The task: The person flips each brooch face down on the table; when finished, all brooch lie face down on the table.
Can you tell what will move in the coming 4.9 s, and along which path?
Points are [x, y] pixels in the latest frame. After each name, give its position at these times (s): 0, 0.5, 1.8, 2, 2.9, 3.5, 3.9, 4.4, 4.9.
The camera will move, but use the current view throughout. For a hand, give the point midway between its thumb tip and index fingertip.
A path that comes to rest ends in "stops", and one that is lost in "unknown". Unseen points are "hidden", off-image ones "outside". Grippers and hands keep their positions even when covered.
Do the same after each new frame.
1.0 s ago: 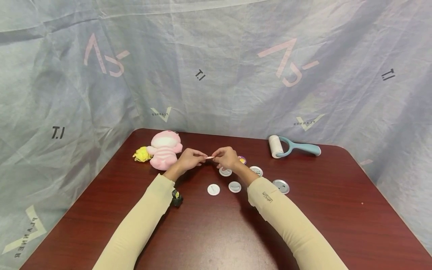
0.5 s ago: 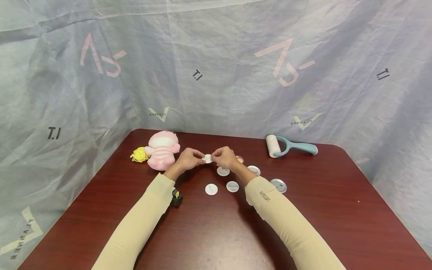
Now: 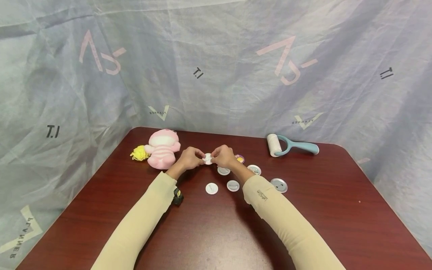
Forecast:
left hand: [208, 161] [207, 162] [207, 162] [208, 157] [231, 156] [237, 156] stops
right hand: [214, 159] [214, 162] [214, 161] [218, 160] [241, 158] stops

